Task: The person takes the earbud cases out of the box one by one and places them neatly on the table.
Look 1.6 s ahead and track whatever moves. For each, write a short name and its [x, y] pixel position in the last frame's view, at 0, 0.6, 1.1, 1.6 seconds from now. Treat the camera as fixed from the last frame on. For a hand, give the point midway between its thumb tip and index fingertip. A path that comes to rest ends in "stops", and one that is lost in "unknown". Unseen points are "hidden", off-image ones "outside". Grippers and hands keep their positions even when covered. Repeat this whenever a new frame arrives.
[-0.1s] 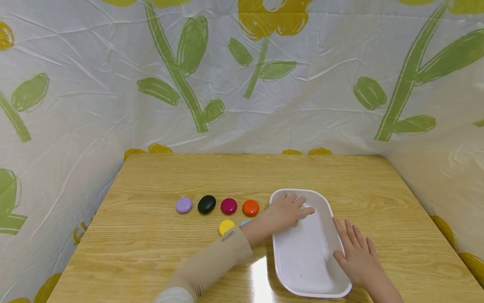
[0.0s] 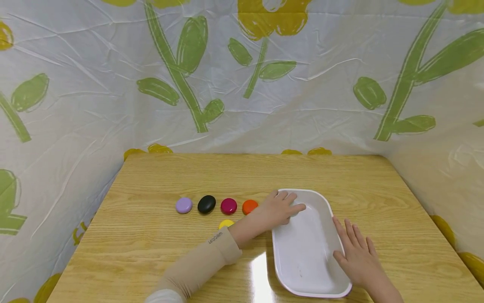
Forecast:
pale green earbud case: hidden [236, 208] [215, 221] [209, 229]
left hand: [304, 212] [250, 211] [228, 222] [221, 229]

